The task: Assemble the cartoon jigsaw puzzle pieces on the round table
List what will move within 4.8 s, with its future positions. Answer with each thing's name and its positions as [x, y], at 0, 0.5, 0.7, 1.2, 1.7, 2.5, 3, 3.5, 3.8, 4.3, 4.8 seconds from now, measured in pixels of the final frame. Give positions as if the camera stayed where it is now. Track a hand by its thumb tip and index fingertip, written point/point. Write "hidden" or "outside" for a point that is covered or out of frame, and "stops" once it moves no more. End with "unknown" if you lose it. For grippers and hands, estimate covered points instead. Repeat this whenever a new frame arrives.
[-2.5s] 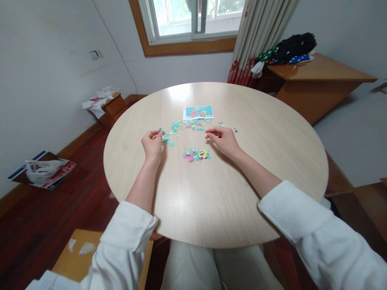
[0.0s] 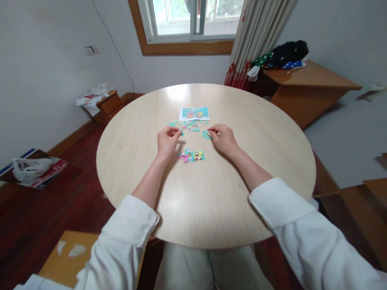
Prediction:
small turquoise puzzle piece: [182, 133] [189, 135] [190, 135] hidden hidden hidden hidden hidden hidden hidden hidden
white and turquoise puzzle piece: [208, 132] [192, 137] [192, 138] [196, 134] [195, 137] [192, 147] stops
left hand: [181, 132]/[180, 133] [192, 135]/[191, 137] [192, 134]/[190, 136] [161, 117]/[162, 129] [167, 124]/[163, 129] [162, 126]/[157, 131] stops
right hand: [209, 132]/[205, 133] [191, 137]/[185, 132] [191, 136]/[186, 131] [195, 133]/[192, 130] [196, 136]/[195, 135] [190, 145]/[191, 143] [190, 147]/[190, 146] stops

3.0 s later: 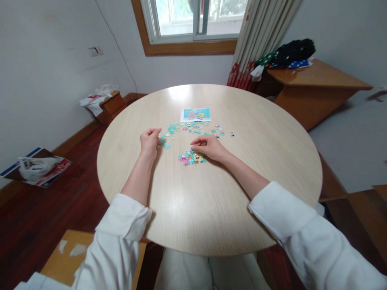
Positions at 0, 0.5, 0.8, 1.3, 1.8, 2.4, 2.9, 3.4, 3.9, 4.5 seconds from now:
right hand: [190, 149]/[191, 148] [190, 150]/[190, 149] [190, 150]/[190, 149] [190, 148]/[190, 149] [191, 149]/[190, 148] [191, 150]/[191, 150] [192, 151]/[190, 150] [191, 151]/[190, 150] [192, 151]/[190, 149] [205, 134]/[207, 133]

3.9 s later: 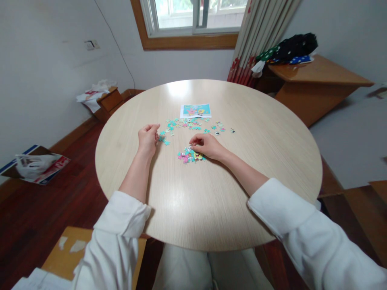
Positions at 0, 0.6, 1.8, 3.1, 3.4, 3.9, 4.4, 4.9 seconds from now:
dark blue and white puzzle piece: [218, 133] [218, 133] [218, 133] [218, 133] [218, 133] [219, 132] [212, 130] [208, 135]
right hand: [191, 148]/[190, 146] [205, 130]/[206, 130] [225, 120]/[227, 121] [217, 135]/[218, 135] [218, 135]/[219, 135] [218, 135]/[220, 133] [214, 132]/[212, 130] [208, 135]/[206, 134]

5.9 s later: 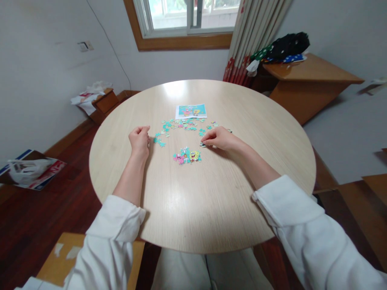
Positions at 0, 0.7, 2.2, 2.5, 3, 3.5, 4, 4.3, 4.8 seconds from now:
dark blue and white puzzle piece: [202, 145] [202, 144] [202, 145] [203, 143] [203, 143] [203, 142] [196, 140] stops
left hand: [149, 127]/[145, 130] [149, 126]/[146, 131] [149, 127]/[145, 131] [149, 127]/[145, 131] [146, 126]/[148, 130] [148, 127]/[149, 130] [176, 134]/[177, 136] [182, 137]/[183, 138] [174, 134]/[175, 135]
right hand: [202, 145]/[201, 145] [202, 144]/[202, 144] [201, 147]/[203, 144] [203, 146]/[202, 142] [203, 146]/[202, 142] [203, 145]/[201, 142] [198, 137]/[195, 139] [194, 138]/[191, 140] [198, 131]/[193, 132]

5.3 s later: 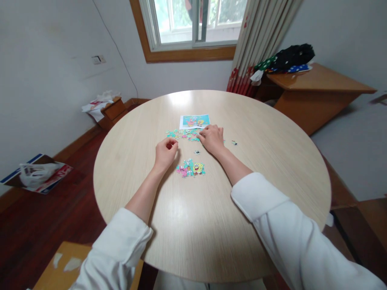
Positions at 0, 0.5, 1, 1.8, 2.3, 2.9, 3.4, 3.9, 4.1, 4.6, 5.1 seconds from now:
partly assembled cartoon puzzle section: [191, 169] [191, 169] [191, 169] [191, 169] [191, 167] [194, 156] stops
pale multicolored puzzle piece: [199, 132] [200, 132] [195, 134] [188, 149] [180, 147] [182, 152] stops
left hand: [176, 145]/[177, 145] [176, 145]/[178, 146] [179, 144]/[179, 144] [186, 148]/[188, 146] [180, 146]/[181, 144] [186, 150]/[183, 148] [185, 150]/[183, 147] [185, 152]/[183, 149] stops
right hand: [198, 134]/[198, 136] [200, 135]/[198, 136] [196, 136]/[191, 134] [190, 151]/[187, 150] [191, 173]/[188, 163] [194, 162]/[192, 154] [194, 162]/[192, 154] [194, 161]/[192, 154] [194, 158]/[192, 154] stops

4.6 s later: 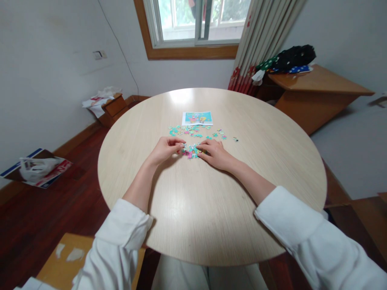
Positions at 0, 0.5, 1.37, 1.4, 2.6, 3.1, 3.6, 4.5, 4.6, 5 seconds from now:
left hand: [187, 146]/[186, 145] [188, 148]/[184, 146] [182, 153]/[181, 151] [182, 153]/[181, 152] [191, 152]/[184, 149] [192, 150]/[185, 149] [186, 151]/[187, 151] [185, 152]/[189, 153] stops
right hand: [197, 154]/[194, 150] [197, 154]/[194, 150] [197, 153]/[194, 150] [197, 152]/[194, 150] [192, 158]/[189, 149] [194, 151]/[193, 153] [194, 152]/[195, 156] [194, 160]/[195, 165] stops

